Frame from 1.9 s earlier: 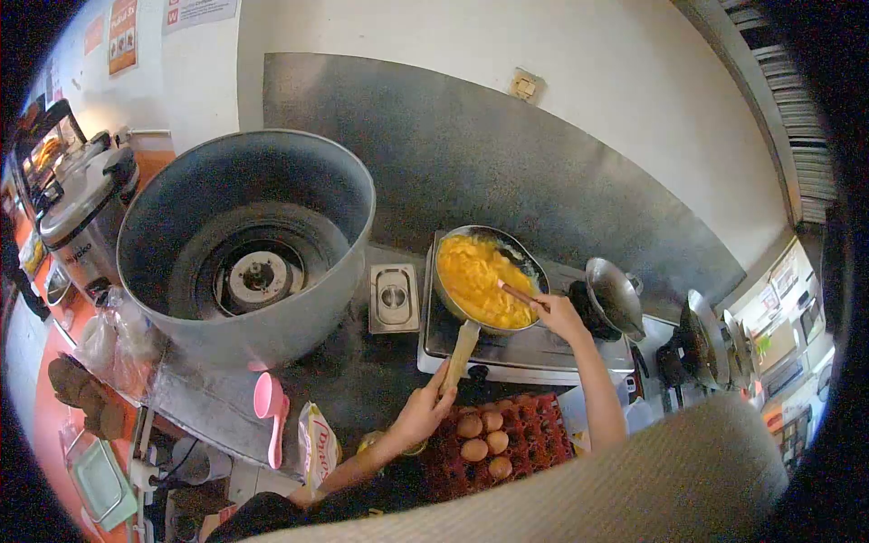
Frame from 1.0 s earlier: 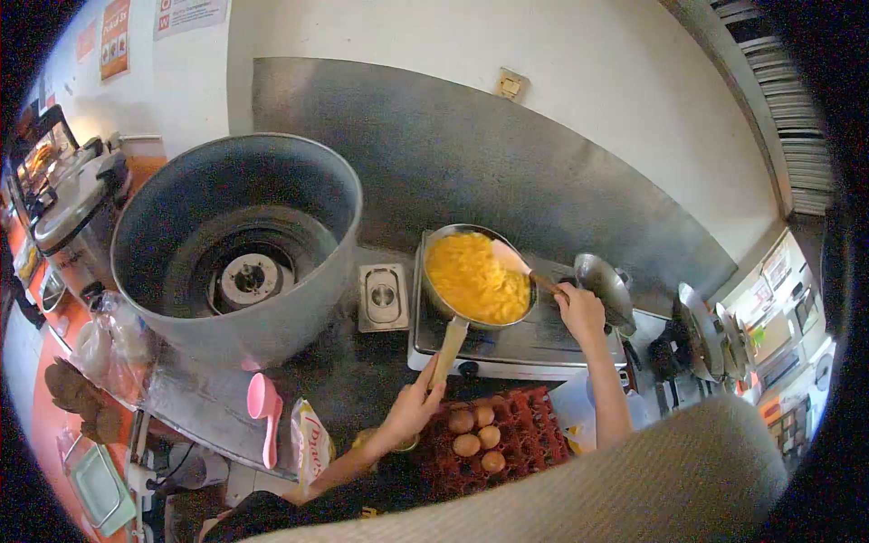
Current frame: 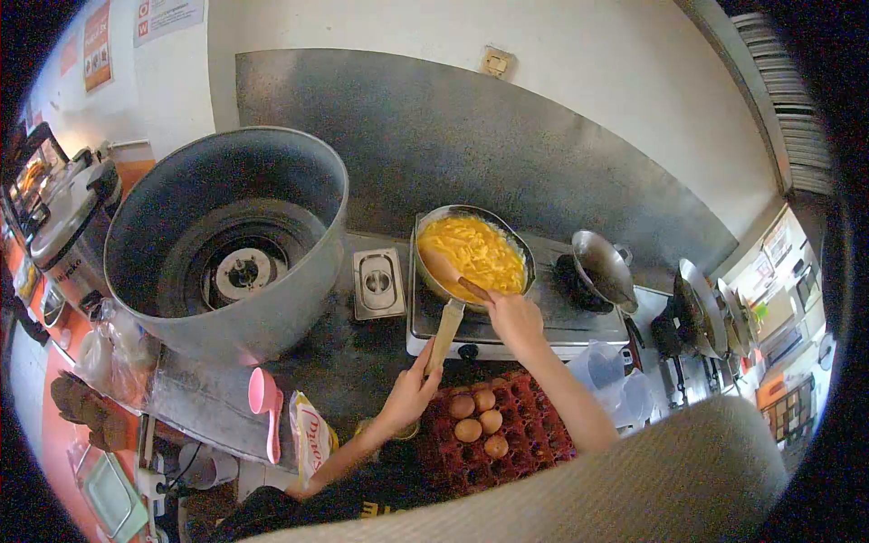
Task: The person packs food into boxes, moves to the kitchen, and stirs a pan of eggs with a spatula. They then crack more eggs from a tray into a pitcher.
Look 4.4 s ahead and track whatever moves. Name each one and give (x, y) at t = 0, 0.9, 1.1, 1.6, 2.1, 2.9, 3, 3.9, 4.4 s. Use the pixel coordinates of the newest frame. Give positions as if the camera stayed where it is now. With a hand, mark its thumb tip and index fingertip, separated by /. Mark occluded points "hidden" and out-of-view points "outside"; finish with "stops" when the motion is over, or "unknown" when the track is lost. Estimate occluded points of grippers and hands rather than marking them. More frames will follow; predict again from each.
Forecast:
pink spatula with wooden handle: (462, 281) (513, 284) (494, 279) (477, 279) (543, 280) (477, 294) (487, 287) (521, 274) (548, 250)
right hand: (490, 303)/(496, 299) (526, 295)/(529, 296) (515, 293)/(517, 294) (500, 300)/(504, 295) (558, 299)/(567, 297) (509, 317)/(514, 307) (515, 309)/(520, 299) (537, 257)/(551, 262) (574, 247)/(576, 247)

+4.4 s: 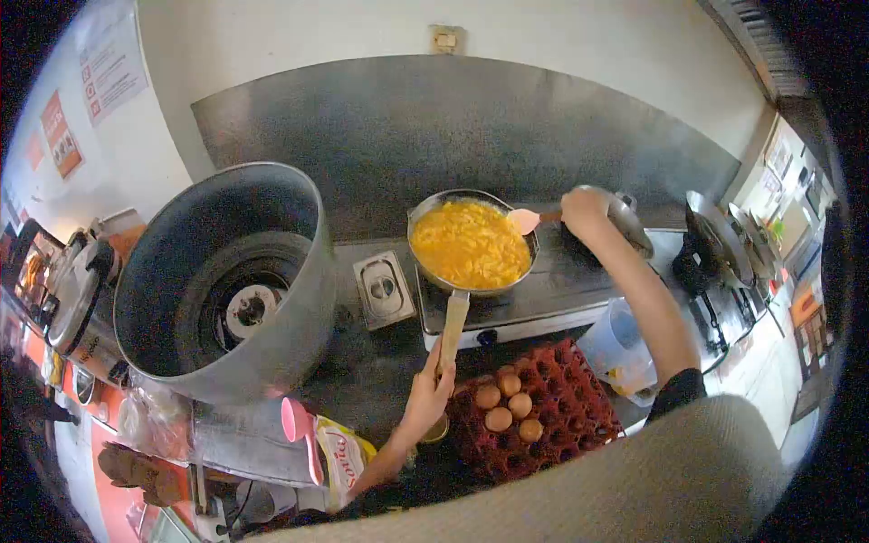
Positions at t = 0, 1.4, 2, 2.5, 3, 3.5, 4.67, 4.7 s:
pink spatula with wooden handle: (543, 217) (524, 269) (481, 262) (530, 229) (494, 249) (499, 244) (469, 276) (468, 274)
right hand: (569, 208)/(572, 207) (542, 281)/(542, 277) (509, 276)/(508, 270) (552, 240)/(554, 233) (525, 260)/(519, 252) (531, 254)/(529, 249) (499, 289)/(500, 280) (500, 288)/(501, 279)

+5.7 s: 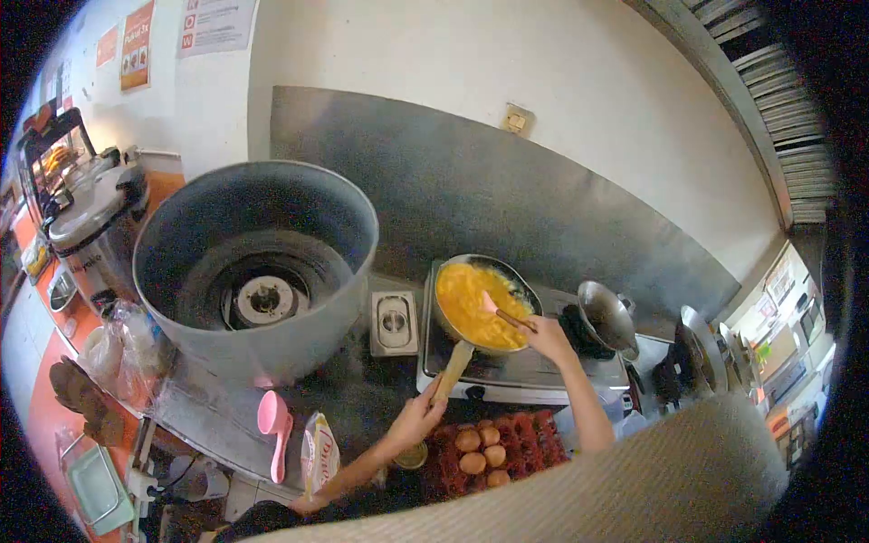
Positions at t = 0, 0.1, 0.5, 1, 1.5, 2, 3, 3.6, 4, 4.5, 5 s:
pink spatula with wooden handle: (505, 315) (500, 316) (506, 315) (540, 334) (484, 327) (518, 314) (483, 326) (535, 310) (517, 320) stops
right hand: (523, 331)/(524, 321) (519, 331)/(520, 323) (525, 333)/(529, 327) (555, 348)/(558, 343) (511, 348)/(515, 342) (540, 334)/(541, 327) (508, 344)/(510, 337) (552, 323)/(554, 316) (539, 333)/(539, 325) (544, 339)/(545, 331) (547, 346)/(545, 332)

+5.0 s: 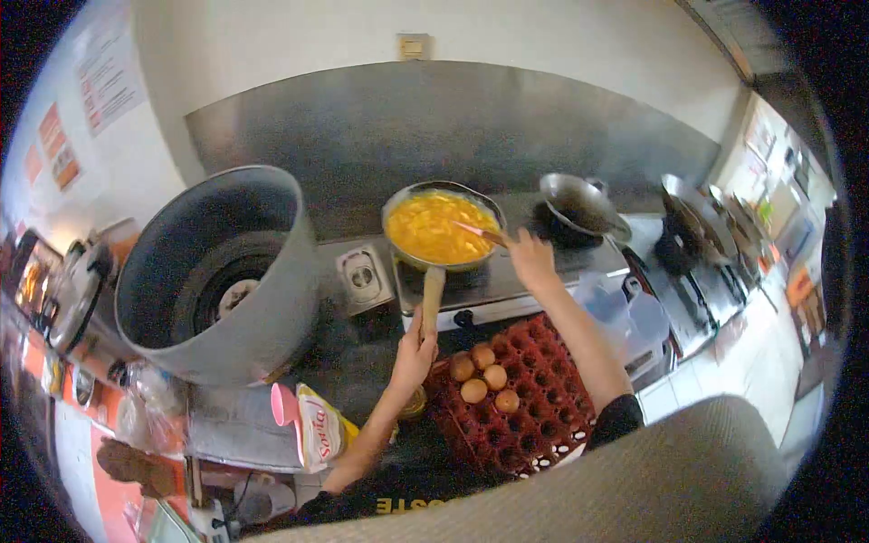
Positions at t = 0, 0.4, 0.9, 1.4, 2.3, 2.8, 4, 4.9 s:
gray cleaning cloth: hidden hidden (666, 353) (666, 342) (409, 261) (413, 277) (730, 332) hidden
left hand: (432, 329)/(421, 303) (450, 300)/(440, 280) (456, 301)/(433, 284) (456, 397)/(436, 375) (255, 483)/(257, 448) (215, 449)/(224, 432) (524, 486)/(529, 474) (448, 339)/(438, 318)
right hand: (514, 249)/(507, 236) (526, 337)/(524, 315) (653, 363)/(663, 365) (685, 340)/(689, 332) (352, 254)/(366, 248) (386, 260)/(388, 257) (741, 283)/(738, 265) (564, 234)/(563, 225)

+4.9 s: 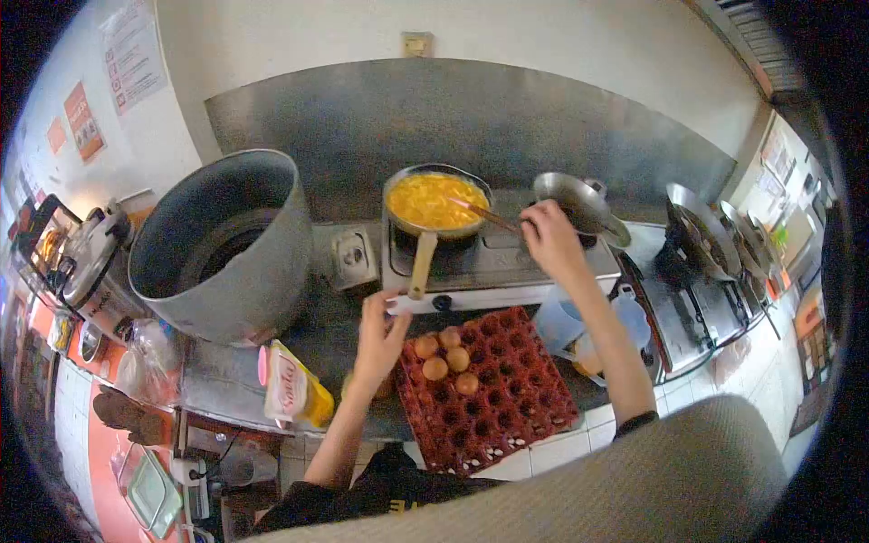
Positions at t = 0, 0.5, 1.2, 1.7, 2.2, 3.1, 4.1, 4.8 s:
pink spatula with wooden handle: (485, 214) (468, 191) (489, 204) (489, 193) (471, 219) (454, 201) (432, 229) (467, 218)
Sania cooking oil pouch: (296, 387) (296, 387) (305, 368) (290, 318) (315, 311) stops
left hand: (404, 312)/(396, 292) (419, 311)/(413, 293) (283, 363)/(282, 351) (323, 278)/(313, 263) (426, 271)/(426, 278) (394, 276)/(394, 260) (395, 280)/(398, 277) (395, 279)/(400, 277)
right hand: (528, 225)/(528, 216) (489, 192)/(492, 190) (509, 210)/(510, 201) (516, 205)/(511, 192) (483, 227)/(484, 221) (481, 213)/(479, 204) (446, 231)/(451, 235) (474, 219)/(475, 216)

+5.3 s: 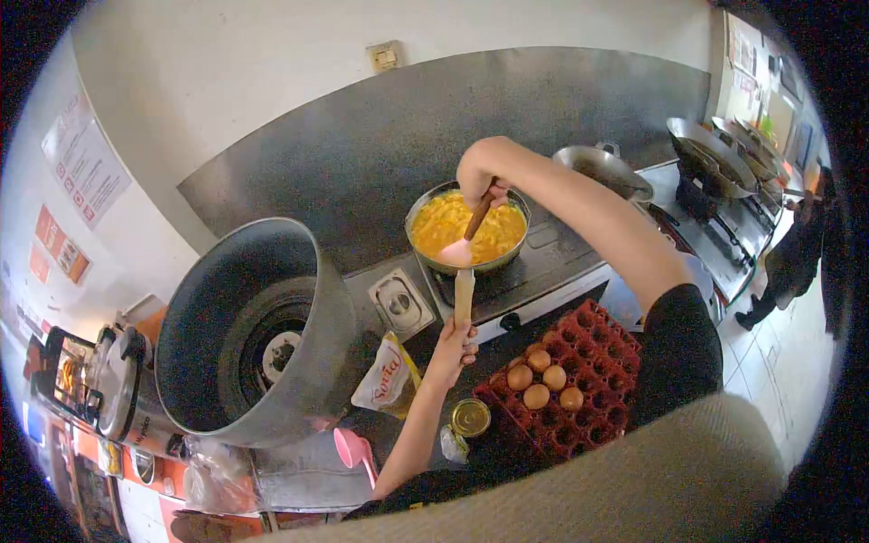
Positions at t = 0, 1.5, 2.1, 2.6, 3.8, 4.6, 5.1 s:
frying pan of eggs with wooden handle: (467, 228) (459, 225) (456, 228) stops
pink spatula with wooden handle: (474, 224) (494, 209) (490, 196) (517, 235) (510, 192) (456, 186) (518, 189)
left hand: (467, 319)/(467, 322) (466, 327)/(450, 302) stops
right hand: (484, 212)/(495, 208) (522, 208)/(511, 201) (520, 189)/(511, 186) (536, 240)/(534, 233) (538, 198)/(533, 192) (474, 164)/(466, 161) (519, 180)/(521, 163)

